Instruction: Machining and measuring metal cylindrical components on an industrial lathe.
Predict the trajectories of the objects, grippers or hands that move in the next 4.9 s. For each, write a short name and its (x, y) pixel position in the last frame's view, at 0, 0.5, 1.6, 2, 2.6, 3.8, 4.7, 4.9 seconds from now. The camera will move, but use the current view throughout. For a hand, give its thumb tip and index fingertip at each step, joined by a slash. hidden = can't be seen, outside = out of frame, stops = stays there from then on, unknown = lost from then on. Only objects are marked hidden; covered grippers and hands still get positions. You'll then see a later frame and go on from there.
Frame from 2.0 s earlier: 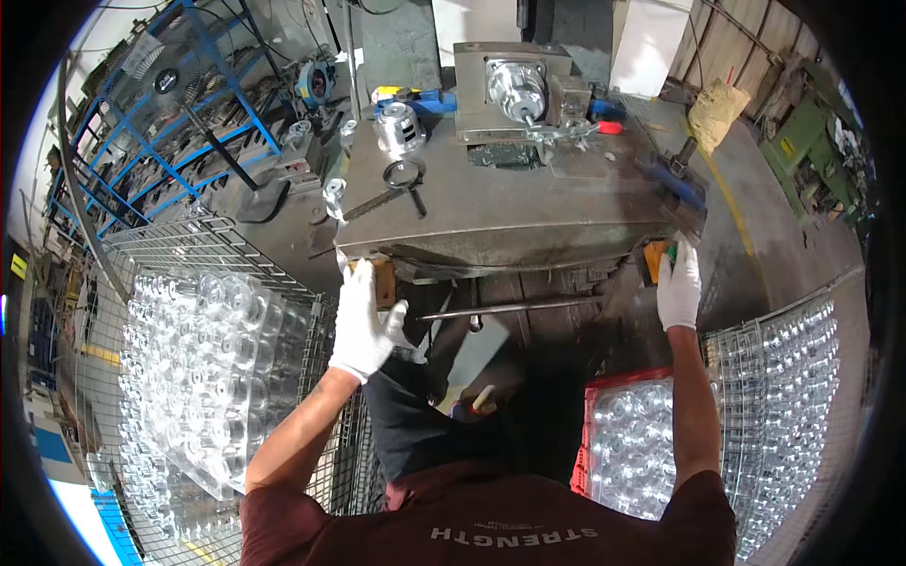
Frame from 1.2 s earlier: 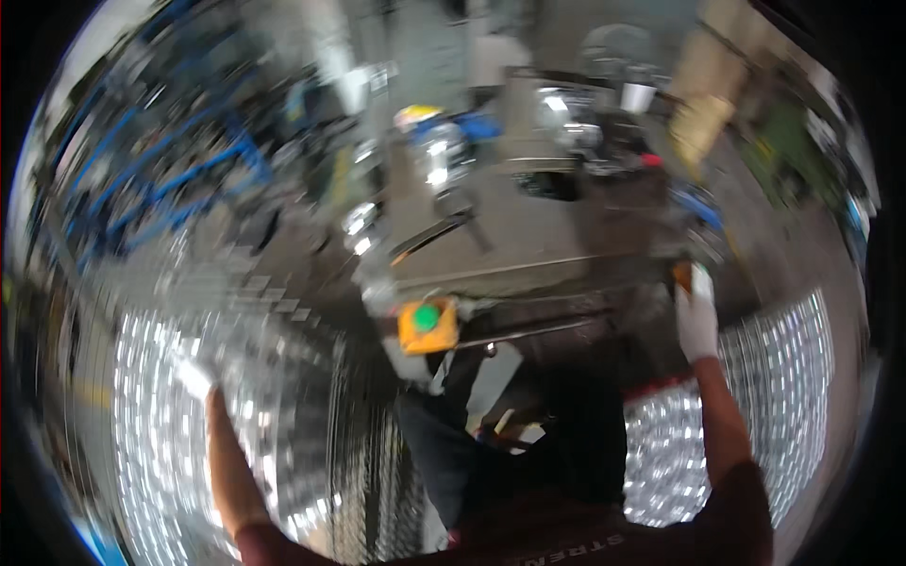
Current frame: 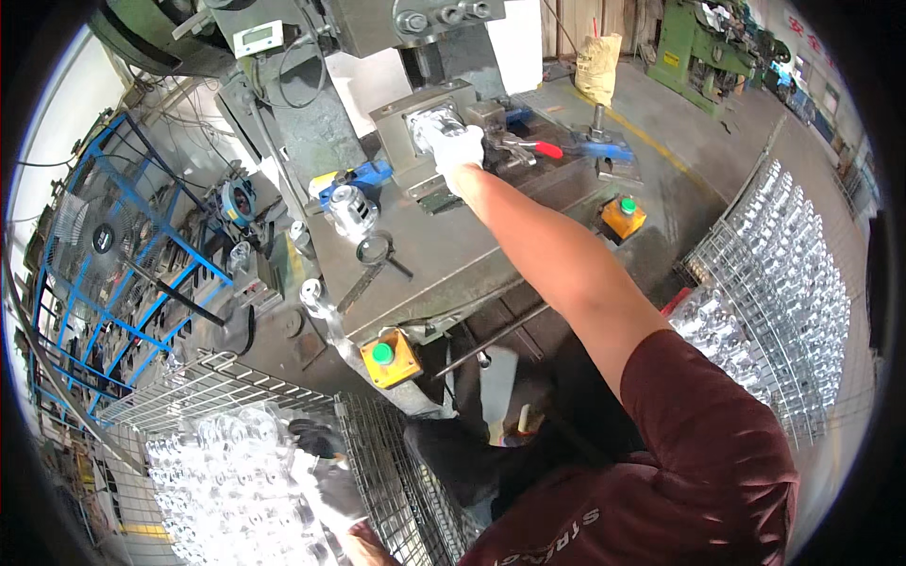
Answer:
slotted aluminum cylindrical housing: (443, 134) (436, 139) (455, 185) (534, 241) (565, 261) (660, 364) (724, 445) (721, 437)
slotted aluminum cylindrical housing: (317, 446) (425, 438) (446, 434) (484, 404) (507, 407) (520, 399) (577, 337) (523, 309)
left hand: (323, 466)/(313, 460) (445, 461)/(393, 426) (425, 450)/(417, 419) (462, 421)/(447, 386) (488, 424)/(473, 390) (507, 390)/(504, 375) (527, 336)/(553, 319) (502, 308)/(531, 283)
right hand: (421, 128)/(460, 131) (417, 131)/(459, 145) (441, 200)/(464, 178) (523, 270)/(551, 216) (556, 286)/(581, 241) (659, 372)/(671, 359) (709, 449)/(723, 429) (721, 446)/(735, 426)

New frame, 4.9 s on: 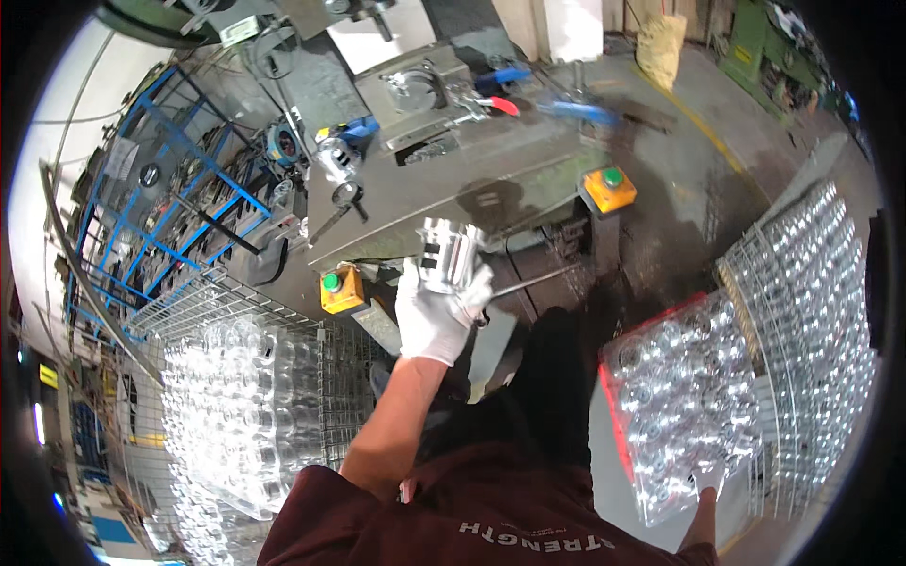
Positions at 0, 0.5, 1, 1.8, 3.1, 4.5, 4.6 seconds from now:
slotted aluminum cylindrical housing: (449, 256) (428, 100) (431, 94) (426, 94) (428, 96) (445, 295) (448, 297)
left hand: (424, 251)/(464, 232) (424, 106)/(430, 105) (422, 85)/(432, 96) (409, 83)/(428, 84) (412, 79)/(428, 82) (462, 330)/(421, 272) (463, 335)/(423, 275)
right hand: (701, 481)/(723, 464) (618, 361)/(630, 338) (554, 331)/(562, 309) (552, 243)/(552, 231) (543, 282)/(541, 273) (452, 260)/(450, 242) (453, 263)/(451, 247)

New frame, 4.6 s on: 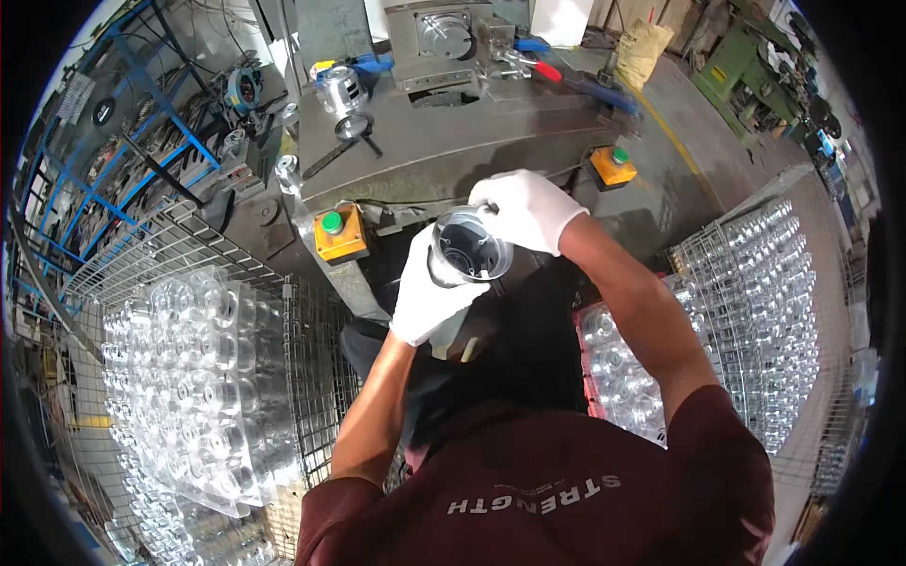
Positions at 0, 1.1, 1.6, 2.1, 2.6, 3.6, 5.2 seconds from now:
slotted aluminum cylindrical housing: (470, 248) (454, 254) (450, 254) (474, 262) (466, 272) (458, 236) (460, 242)
left hand: (485, 288)/(443, 223) (455, 293)/(435, 218) (447, 254)/(444, 230) (420, 244)/(468, 233) (436, 257)/(487, 267) (432, 238)/(438, 215) (424, 216)/(444, 204)
right hand: (480, 213)/(475, 196) (520, 263)/(503, 256) (520, 220)/(506, 198) (480, 222)/(477, 211) (500, 175)/(485, 150) (472, 284)/(475, 266) (518, 284)/(486, 253)

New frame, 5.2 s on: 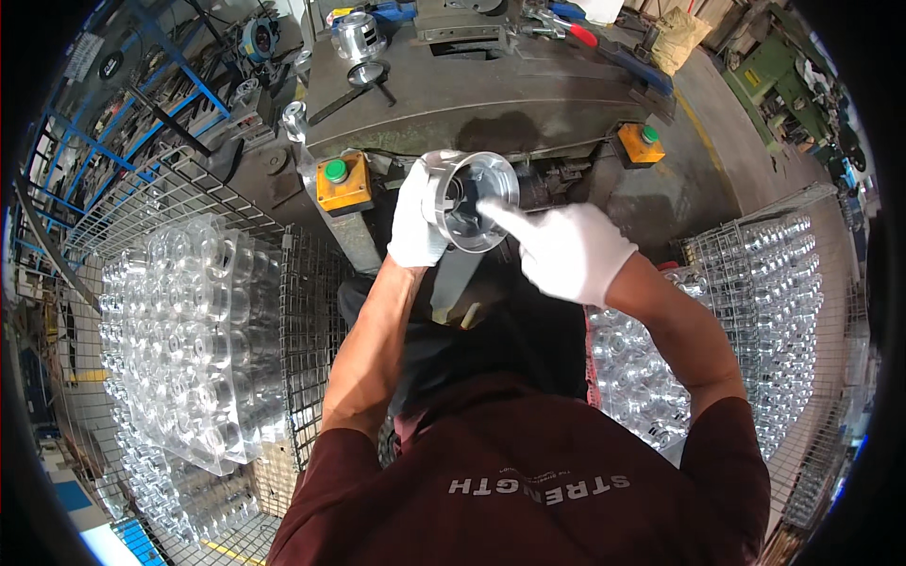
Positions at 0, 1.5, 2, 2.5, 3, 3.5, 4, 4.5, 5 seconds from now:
slotted aluminum cylindrical housing: (471, 201) (476, 2) outside outside (477, 3) outside stops
left hand: (435, 170)/(458, 159) outside outside outside outside (476, 41)/(462, 39) (403, 211)/(363, 169) (242, 233)/(219, 219) (140, 262)/(121, 265)
right hand: (530, 253)/(499, 215) (541, 269)/(526, 257) (558, 224)/(547, 211) (603, 109)/(605, 94) (581, 6)/(568, 20) (629, 23)/(622, 22) (643, 159)/(656, 140) (648, 185)/(671, 161) (592, 69)/(609, 54)

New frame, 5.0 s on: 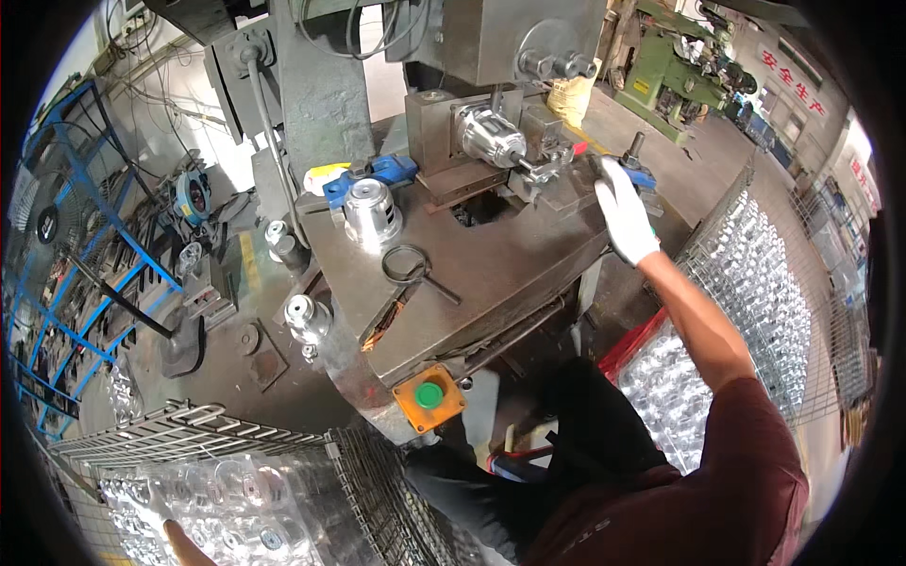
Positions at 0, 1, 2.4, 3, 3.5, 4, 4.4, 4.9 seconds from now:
slotted aluminum cylindrical housing: (493, 137) (484, 133) (695, 363) (754, 365) (752, 365) (726, 366) (681, 372) (668, 373)
slotted aluminum cylindrical housing: hidden (133, 517) (568, 384) (591, 376) (591, 381) (592, 387) (616, 370) (580, 345)
left hand: (147, 475)/(126, 479) (129, 514)/(119, 508) (557, 388)/(559, 371) (580, 372)/(589, 363) unknown
right hand: (603, 189)/(608, 166) (474, 139)/(509, 133) (686, 367)/(697, 358) (742, 373)/(760, 370) (743, 364)/(750, 372) (716, 370)/(727, 367) (673, 382)/(681, 365) (664, 380)/(671, 360)

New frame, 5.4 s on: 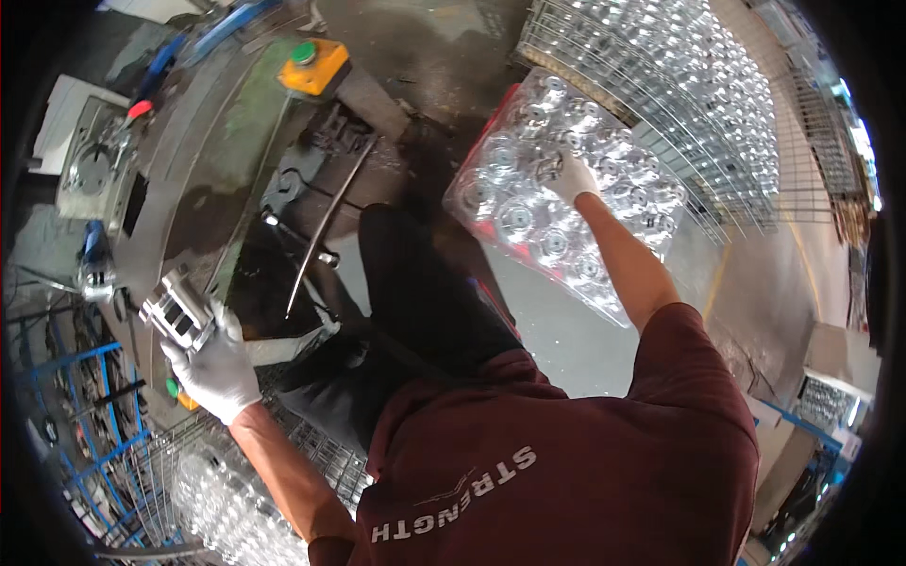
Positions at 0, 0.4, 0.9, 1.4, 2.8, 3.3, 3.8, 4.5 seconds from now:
slotted aluminum cylindrical housing: (552, 168) (562, 182) (556, 186) (558, 177) (555, 187) (560, 192) hidden hidden
slotted aluminum cylindrical housing: (180, 311) (203, 306) (209, 320) (216, 317) (181, 304) (209, 310) (167, 271) (114, 155)
left hand: (166, 351)/(164, 308) (185, 343)/(183, 302) (193, 351)/(194, 313) (203, 331)/(207, 294) (180, 320)/(166, 289) (187, 336)/(184, 294) (168, 301)/(162, 265) (102, 162)/(126, 147)
right hand: (544, 179)/(554, 151) (559, 191)/(561, 157) (556, 195)/(550, 167) (560, 182)/(558, 167) (558, 200)/(552, 171) (566, 196)/(572, 167) (582, 179)/(586, 167) (376, 242)/(373, 221)

